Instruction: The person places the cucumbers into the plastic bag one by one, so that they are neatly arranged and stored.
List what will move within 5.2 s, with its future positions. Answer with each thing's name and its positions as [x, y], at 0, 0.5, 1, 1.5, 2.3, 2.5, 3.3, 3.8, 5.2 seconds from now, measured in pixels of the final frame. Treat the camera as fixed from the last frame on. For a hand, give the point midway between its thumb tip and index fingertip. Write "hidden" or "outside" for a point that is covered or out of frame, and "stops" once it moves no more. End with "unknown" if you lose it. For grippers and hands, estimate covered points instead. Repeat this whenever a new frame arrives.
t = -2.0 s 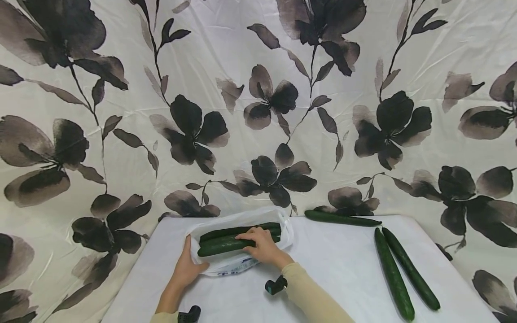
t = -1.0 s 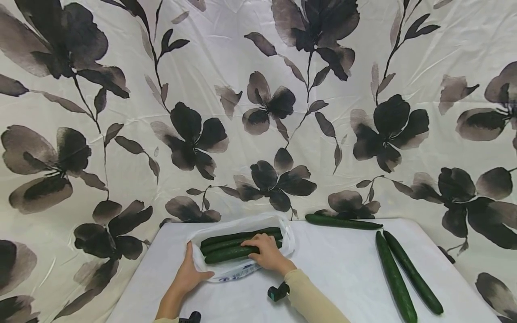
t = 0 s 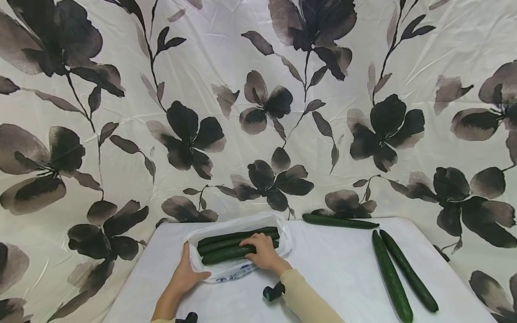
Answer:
dark green cucumber: [340, 222] [340, 222] [340, 222] [340, 222] [340, 222] [340, 222] [339, 221] [339, 222] [321, 217]
left hand: [192, 254] [193, 254] [193, 254] [193, 253] [195, 249] [195, 248] [196, 246] stops
right hand: [235, 249] [235, 249] [236, 249] [243, 246] [286, 211] [298, 210] [325, 218] [326, 222] [308, 217]

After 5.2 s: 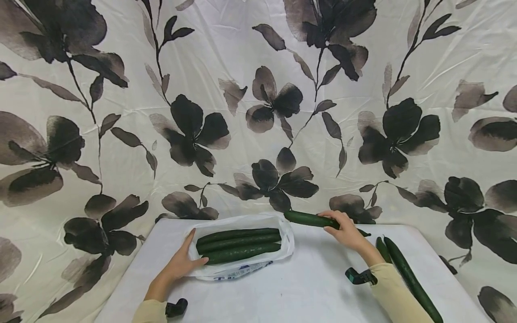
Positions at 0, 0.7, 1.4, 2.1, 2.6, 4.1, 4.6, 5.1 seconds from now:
dark green cucumber: [327, 223] [281, 223] [232, 229] [229, 231] [232, 233] [237, 234] stops
right hand: [312, 221] [272, 221] [225, 226] [216, 229] [219, 229] [224, 233] stops

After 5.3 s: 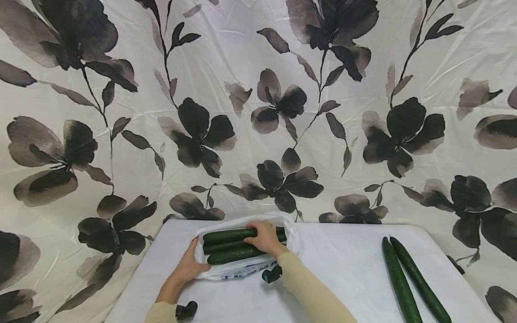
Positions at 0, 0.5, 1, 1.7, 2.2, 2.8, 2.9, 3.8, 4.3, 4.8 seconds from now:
slender dark green cucumber: [419, 281] [419, 281] [419, 281] [419, 281] [419, 281] [418, 282] [417, 280] [371, 268] [340, 272] [337, 282]
right hand: [237, 232] [249, 234] [271, 248] [335, 267] [386, 272] [404, 275] [402, 274] [361, 256] [326, 270] [318, 281]

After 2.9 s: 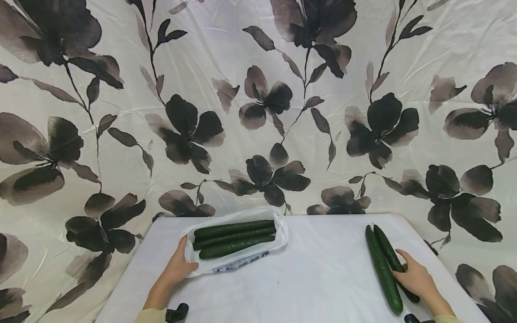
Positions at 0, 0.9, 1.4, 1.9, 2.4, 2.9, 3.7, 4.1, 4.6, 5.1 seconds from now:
slender dark green cucumber: [395, 262] [354, 252] [325, 257] [323, 266] [316, 268] [292, 255] [255, 239] [244, 237] [237, 236] [235, 234]
right hand: [383, 259] [346, 243] [314, 258] [307, 269] [298, 268] [278, 259] [245, 242] [233, 239] [225, 238] [222, 237]

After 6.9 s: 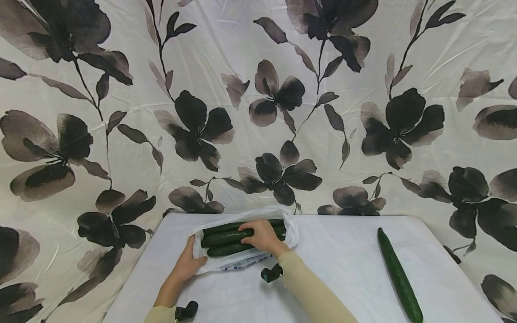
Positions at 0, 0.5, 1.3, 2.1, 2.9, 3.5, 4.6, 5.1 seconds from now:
right hand: [232, 235] [232, 235] [241, 231] [266, 232] [310, 241] [349, 246] [375, 267] [368, 272]

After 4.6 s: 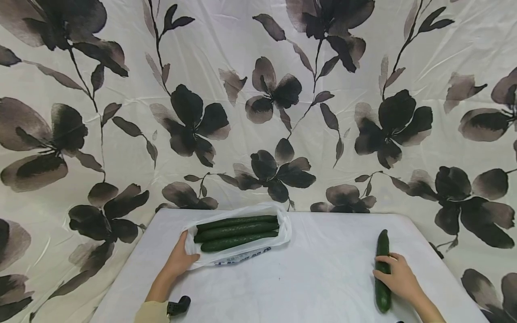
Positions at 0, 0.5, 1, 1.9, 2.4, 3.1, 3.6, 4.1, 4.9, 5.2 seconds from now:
thick green cucumber: [383, 270] [381, 267] [383, 271] [355, 259] [333, 247] [303, 234] [277, 230] [254, 223] [243, 221] [240, 221]
right hand: [365, 262] [359, 267] [359, 264] [334, 253] [313, 243] [284, 233] [262, 229] [242, 223] [230, 221] [226, 221]

